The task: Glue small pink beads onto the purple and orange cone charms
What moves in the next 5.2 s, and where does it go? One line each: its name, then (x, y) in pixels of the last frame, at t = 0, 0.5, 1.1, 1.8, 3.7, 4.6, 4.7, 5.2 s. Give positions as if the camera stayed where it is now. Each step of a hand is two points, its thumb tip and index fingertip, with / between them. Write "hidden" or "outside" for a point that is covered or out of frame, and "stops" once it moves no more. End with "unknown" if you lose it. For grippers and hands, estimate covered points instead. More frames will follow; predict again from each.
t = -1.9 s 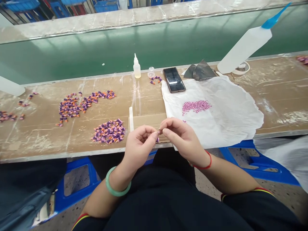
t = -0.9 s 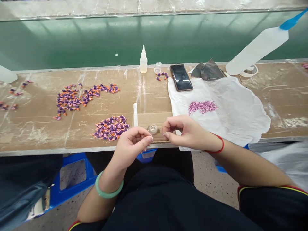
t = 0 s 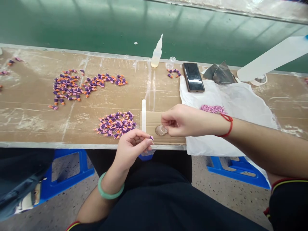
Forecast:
purple and orange cone charm: (151, 138) (166, 148) (173, 151) (171, 148) hidden hidden hidden hidden
purple and orange cone charm: hidden hidden hidden hidden (118, 106) (164, 130) (170, 134) (208, 154)
left hand: (157, 141)/(150, 141) (169, 153)/(163, 149) (177, 155)/(171, 152) (175, 150)/(170, 149) (124, 113)/(115, 111) (196, 143)/(193, 139) (210, 145)/(208, 131) (221, 147)/(213, 137)
right hand: (167, 131)/(173, 132) (174, 146)/(176, 151) (178, 153)/(179, 159) (177, 148)/(180, 157) (211, 121)/(210, 123) (213, 121)/(214, 125) (215, 126)/(216, 130) (212, 135)/(212, 139)

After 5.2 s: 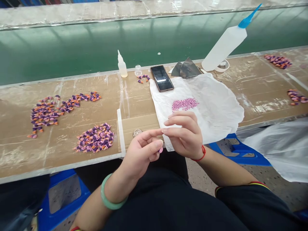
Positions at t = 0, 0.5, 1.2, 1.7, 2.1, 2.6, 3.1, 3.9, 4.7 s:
purple and orange cone charm: (160, 150) hidden hidden (155, 152) (153, 153) (142, 148) (133, 144) (127, 146) (125, 150)
left hand: (166, 142)/(166, 133) (164, 134)/(161, 138) (161, 141)/(158, 146) (163, 141)/(155, 149) (161, 143)/(153, 150) (151, 142)/(152, 152) (137, 144)/(135, 144) (130, 147)/(129, 148) (127, 154)/(122, 152)
right hand: (167, 131)/(163, 136) (161, 134)/(161, 136) (164, 139)/(165, 145) (162, 142)/(163, 149) (161, 145)/(160, 150) (158, 142)/(158, 147) (150, 133)/(153, 137) (137, 132)/(142, 135) (134, 148)/(133, 153)

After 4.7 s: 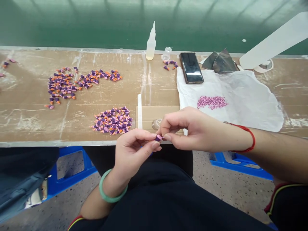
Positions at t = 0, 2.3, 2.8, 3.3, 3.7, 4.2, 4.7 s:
purple and orange cone charm: hidden hidden hidden (143, 140) (154, 146) hidden hidden
left hand: (161, 142)/(155, 139) (89, 93)/(91, 91) unknown

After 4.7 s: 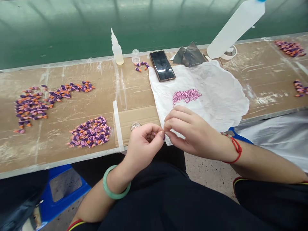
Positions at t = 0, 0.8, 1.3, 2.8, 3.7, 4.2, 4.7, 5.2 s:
purple and orange cone charm: hidden (144, 145) (125, 147) (125, 146) (124, 138) hidden hidden hidden
left hand: (166, 132)/(164, 138) (144, 142)/(144, 149) (129, 148)/(127, 149) (128, 150)/(125, 148) (126, 142)/(122, 141) (75, 103)/(78, 104) (78, 91)/(79, 89) (77, 89)/(78, 85)
right hand: (168, 130)/(170, 138) (158, 132)/(162, 139) (136, 125)/(142, 128) (134, 143)/(136, 150) (141, 128)/(136, 132) unknown

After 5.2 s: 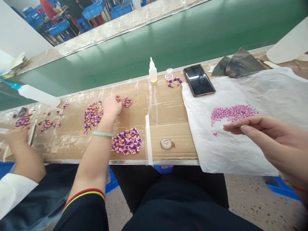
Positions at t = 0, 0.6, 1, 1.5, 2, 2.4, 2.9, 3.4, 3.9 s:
purple and orange cone charm: hidden hidden (149, 158) (153, 161) (154, 162) (156, 165) (187, 174) hidden hidden
left hand: (120, 103)/(120, 100) (131, 117)/(128, 118) (151, 157)/(148, 158) (153, 160)/(151, 161) (153, 159)/(151, 162) (156, 163)/(154, 165) (185, 170)/(185, 176) (208, 162)/(209, 168) (201, 175)/(201, 181)
right hand: (238, 127)/(231, 128) (251, 129)/(245, 129) (227, 135)/(227, 138) (219, 135)/(219, 138) (217, 135)/(219, 139) (216, 134)/(217, 139) (215, 136)/(214, 141) (214, 158)/(215, 167) (210, 169)/(215, 184)

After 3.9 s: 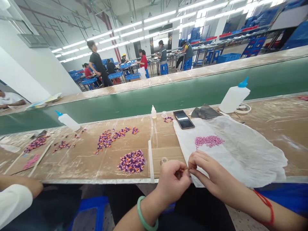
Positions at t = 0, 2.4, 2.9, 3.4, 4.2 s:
right hand: (191, 167)/(195, 175) (172, 175)/(172, 173) (175, 175)/(174, 172) (173, 170)/(173, 167) (169, 157)/(171, 161)

